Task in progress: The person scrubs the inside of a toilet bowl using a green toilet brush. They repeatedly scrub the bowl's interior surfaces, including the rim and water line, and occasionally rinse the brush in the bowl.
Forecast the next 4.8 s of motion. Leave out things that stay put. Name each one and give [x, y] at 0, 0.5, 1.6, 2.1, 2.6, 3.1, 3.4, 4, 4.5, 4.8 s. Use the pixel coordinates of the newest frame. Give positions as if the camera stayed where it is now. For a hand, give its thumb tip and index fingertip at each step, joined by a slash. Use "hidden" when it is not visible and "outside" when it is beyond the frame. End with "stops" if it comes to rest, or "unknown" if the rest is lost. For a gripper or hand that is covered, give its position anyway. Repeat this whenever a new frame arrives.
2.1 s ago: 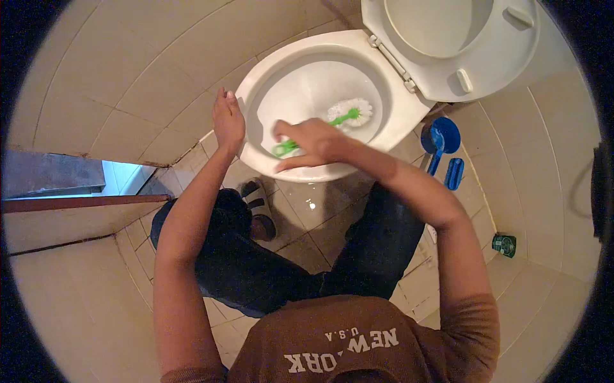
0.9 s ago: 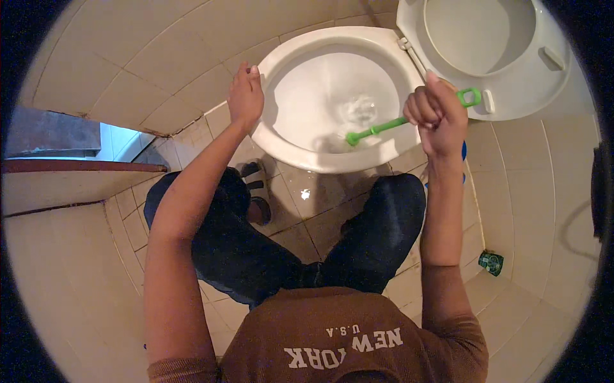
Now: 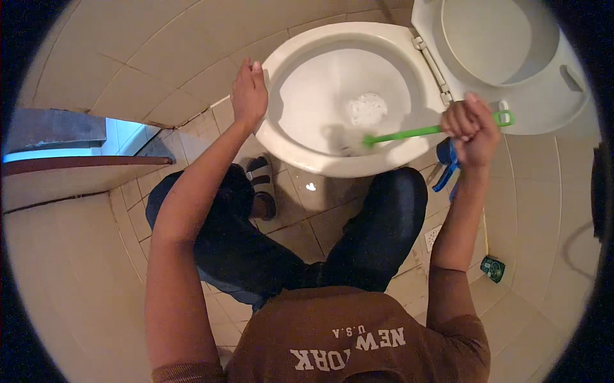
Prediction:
green toilet brush: [419, 132] [356, 127] [362, 118] [366, 125] [356, 123] [380, 120] [379, 123] [359, 87] [299, 127] [311, 111]
left hand: [257, 65]/[247, 60] [264, 65]/[248, 56] [275, 92]/[288, 61] [273, 82]/[282, 59] [272, 80]/[282, 59] [280, 91]/[292, 65] [277, 87]/[291, 69] [275, 86]/[288, 63] [262, 78]/[273, 58] [261, 76]/[271, 57]
right hand: [471, 93]/[477, 126] [391, 124]/[383, 141] [373, 149]/[374, 136] [372, 146]/[379, 150] [352, 140]/[358, 149] [368, 135]/[367, 143] [370, 135]/[368, 144] [346, 122]/[364, 110] [306, 182]/[317, 148] [312, 160]/[324, 135]

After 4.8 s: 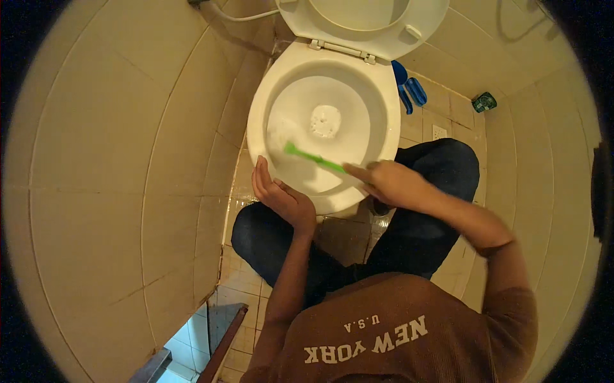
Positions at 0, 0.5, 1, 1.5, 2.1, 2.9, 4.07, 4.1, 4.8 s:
green toilet brush: [324, 163] [327, 105] [318, 118] [368, 98] [286, 112] [331, 103] [336, 114] [333, 111] [318, 101]
left hand: [277, 179]/[263, 161] [286, 177]/[275, 158] [284, 177]/[275, 156] [371, 164]/[351, 123] [292, 125]/[289, 120] [336, 116]/[338, 107] [342, 81]/[349, 88] [336, 82]/[347, 89] [360, 71]/[354, 72]
right hand: [365, 187]/[350, 166] [348, 126]/[345, 114] [348, 142]/[337, 124] [396, 113]/[388, 104] [297, 130]/[285, 105] [325, 112]/[310, 106] [310, 120]/[316, 131] [311, 121]/[318, 132] [292, 95]/[287, 97]

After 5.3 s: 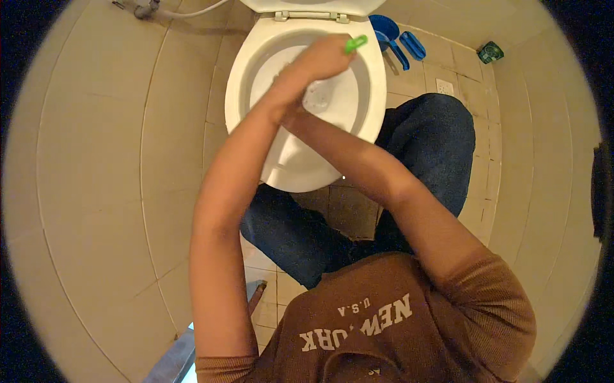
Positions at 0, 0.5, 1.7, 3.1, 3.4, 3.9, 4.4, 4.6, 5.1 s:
green toilet brush: [305, 79] [265, 103] [269, 72] [258, 93] [310, 86] [283, 95] [305, 88] [296, 65] [320, 79]
left hand: [352, 50]/[348, 46] [261, 49]/[261, 46] [277, 53]/[276, 43] [264, 72]/[221, 37] [257, 130]/[219, 124] [255, 139]/[220, 134] stops
right hand: [272, 73]/[270, 72] [253, 115]/[259, 121] [264, 82]/[266, 85] [240, 96]/[236, 87] [295, 88]/[309, 85] [280, 103]/[286, 102] [302, 86]/[303, 84] [292, 59]/[287, 58] [328, 80]/[325, 76]

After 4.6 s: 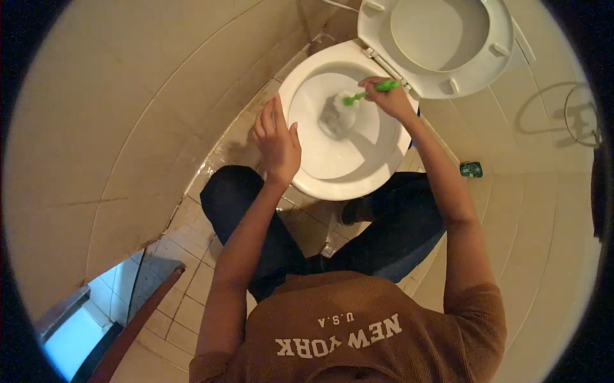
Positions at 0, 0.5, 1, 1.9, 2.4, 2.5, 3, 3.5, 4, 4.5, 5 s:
green toilet brush: [363, 95] [375, 119] [397, 152] [373, 170] [349, 126] [356, 139] [349, 126] [346, 147] [340, 154] [404, 137] [396, 153]
left hand: [293, 125]/[275, 96] [296, 126]/[279, 95] [299, 126]/[281, 95] [292, 123]/[279, 96] [283, 118]/[273, 92] [276, 119]/[266, 94] [269, 120]/[258, 96] [265, 127]/[258, 100] [259, 131]/[255, 105] [263, 127]/[260, 103] [269, 125]/[264, 102]
right hand: [366, 89]/[360, 85] [382, 125]/[380, 120] [410, 155]/[408, 156] [383, 189]/[373, 184] [351, 136]/[353, 138] [362, 152]/[363, 150] [367, 152]/[364, 142] [375, 173]/[364, 157] [373, 176]/[362, 159] [426, 151]/[420, 143] [428, 157]/[420, 153]

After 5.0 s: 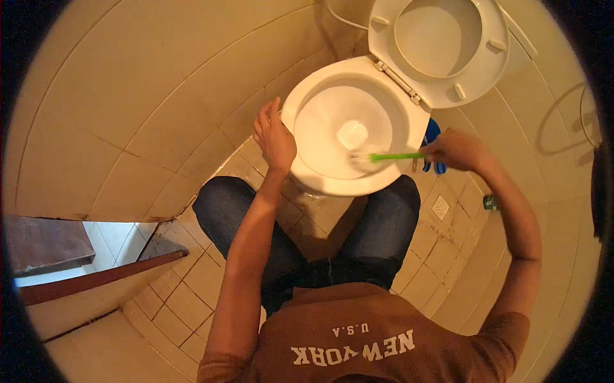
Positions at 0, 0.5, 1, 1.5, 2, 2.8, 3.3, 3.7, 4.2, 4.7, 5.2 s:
green toilet brush: [398, 156] [360, 129] [349, 135] [352, 148] [381, 109] [397, 125] [404, 137] [400, 163] [386, 150] [376, 117] [366, 121]
right hand: [430, 160]/[423, 158] [383, 150]/[376, 137] [381, 163]/[371, 150] [388, 170]/[377, 155] [405, 131]/[398, 118] [415, 142]/[410, 133] [419, 148]/[421, 149] [425, 169]/[421, 165] [410, 166]/[399, 154] [388, 137]/[379, 130] [376, 143]/[369, 133]

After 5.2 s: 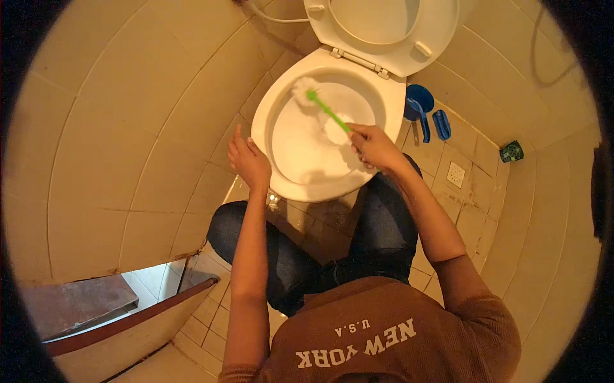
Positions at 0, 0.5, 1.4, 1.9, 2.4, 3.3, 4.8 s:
green toilet brush: [333, 116] [322, 131] [316, 135] [348, 112] [359, 117] [337, 73] [334, 134]
right hand: [349, 136]/[342, 127] [341, 152]/[339, 143] [338, 151]/[333, 142] [363, 133]/[360, 123] [366, 136]/[368, 128] [363, 104]/[361, 86] [360, 146]/[358, 137]

